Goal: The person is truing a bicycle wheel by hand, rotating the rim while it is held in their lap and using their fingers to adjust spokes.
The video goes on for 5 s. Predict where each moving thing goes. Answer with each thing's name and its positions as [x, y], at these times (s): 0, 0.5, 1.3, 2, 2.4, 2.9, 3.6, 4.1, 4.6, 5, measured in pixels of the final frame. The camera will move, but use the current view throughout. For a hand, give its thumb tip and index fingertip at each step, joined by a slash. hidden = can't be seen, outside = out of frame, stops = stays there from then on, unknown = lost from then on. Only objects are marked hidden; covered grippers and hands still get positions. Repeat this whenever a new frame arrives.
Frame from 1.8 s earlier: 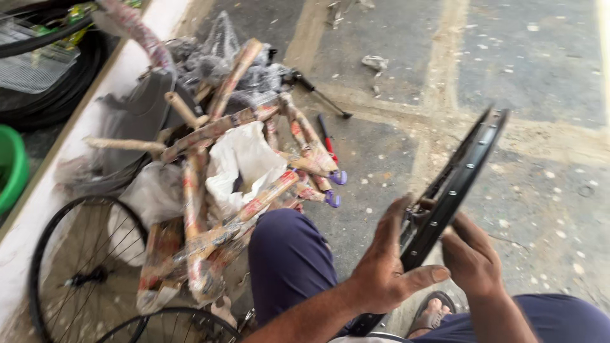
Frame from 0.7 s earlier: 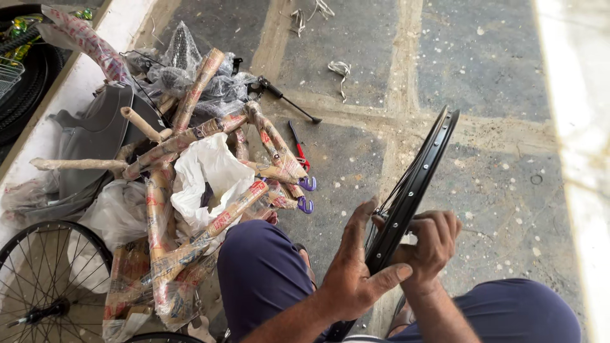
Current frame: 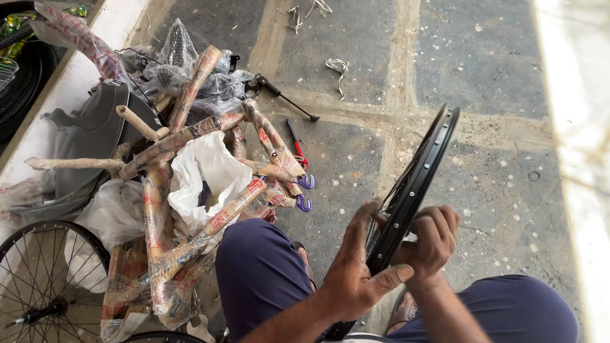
black spoked bicycle wheel: [398, 221] [389, 220] [393, 221] [390, 220] [391, 219] [385, 219] [388, 220] [386, 222] [380, 221] [376, 220]
small silver wrench: hidden hidden hidden hidden hidden hidden hidden [411, 205] [392, 222] hidden
left hand: [406, 273]/[365, 202] [400, 269]/[361, 200] [402, 271]/[364, 204] [400, 270]/[363, 203] [401, 267]/[365, 201] [397, 267]/[361, 201] [399, 265]/[364, 201] [392, 273]/[367, 231] [385, 260]/[372, 193] [393, 264]/[353, 195]
right hand: [381, 215]/[410, 219] [404, 223]/[388, 204] [403, 233]/[388, 206] [397, 229]/[389, 213] [381, 233]/[396, 207] [393, 226]/[384, 213] [370, 221]/[397, 222] [424, 219]/[416, 210] [391, 235]/[393, 222] [386, 222]/[372, 199]

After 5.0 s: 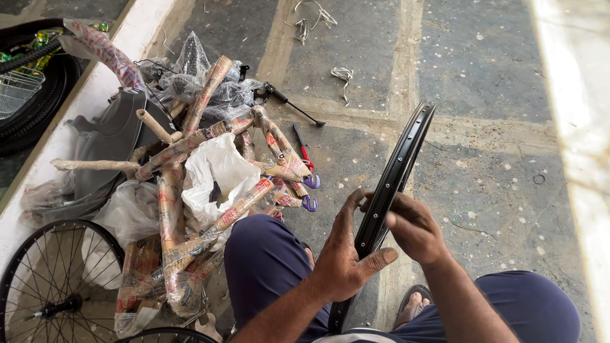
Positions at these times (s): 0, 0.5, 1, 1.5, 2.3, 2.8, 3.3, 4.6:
black spoked bicycle wheel: [377, 215] [383, 212] [384, 213] [380, 203] [389, 212] [394, 211] [394, 213] [397, 216]
left hand: [393, 256]/[356, 192] [397, 261]/[355, 192] [397, 263]/[366, 188] [394, 245]/[349, 179] [407, 254]/[379, 188] [409, 254]/[384, 190] [407, 252]/[383, 189] [415, 257]/[393, 193]
right hand: [387, 217]/[374, 196] [368, 215]/[386, 217] [377, 224]/[380, 203] [359, 195]/[362, 182] [407, 217]/[397, 202] [383, 212]/[385, 192] [401, 221]/[389, 198] [389, 210]/[385, 198]

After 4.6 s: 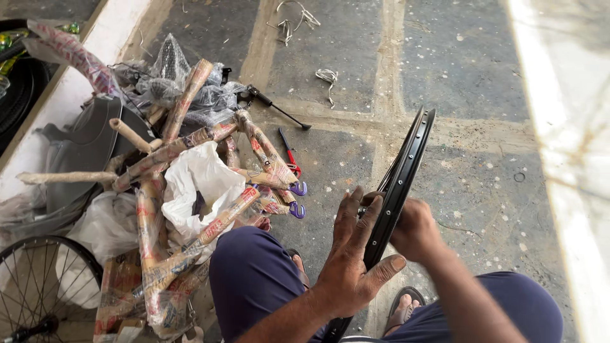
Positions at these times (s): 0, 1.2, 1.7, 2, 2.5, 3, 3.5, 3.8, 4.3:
black spoked bicycle wheel: [385, 223] [391, 211] [370, 221] [373, 220] [375, 222] [376, 220] [363, 213] [376, 203] [376, 194]
left hand: [404, 265]/[380, 201] [373, 299]/[363, 234] [385, 258]/[361, 194] [390, 262]/[361, 197] [391, 265]/[348, 198] [394, 264]/[361, 195] [376, 253]/[346, 188] [386, 242]/[360, 186] [379, 243]/[357, 190]
right hand: [376, 216]/[372, 204] [406, 210]/[398, 198] [389, 243]/[391, 229] [386, 217]/[373, 203] [368, 229]/[378, 223] [362, 226]/[356, 218] [366, 238]/[366, 220] [371, 225]/[356, 204] [360, 212]/[361, 203]

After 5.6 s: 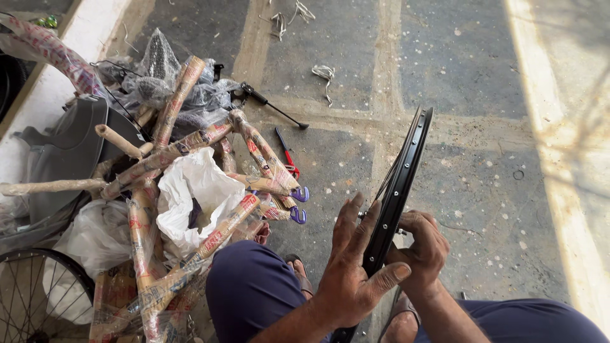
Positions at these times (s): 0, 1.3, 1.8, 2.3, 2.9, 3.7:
left hand: [404, 273]/[372, 205] [409, 278]/[378, 206] [375, 319]/[357, 262] [381, 283]/[362, 209] [392, 287]/[370, 215] [400, 288]/[373, 219]
right hand: [390, 229]/[402, 210] [403, 233]/[385, 211] [402, 232]/[391, 220] [397, 231]/[390, 216] [383, 242]/[393, 224] [377, 219]/[384, 214]

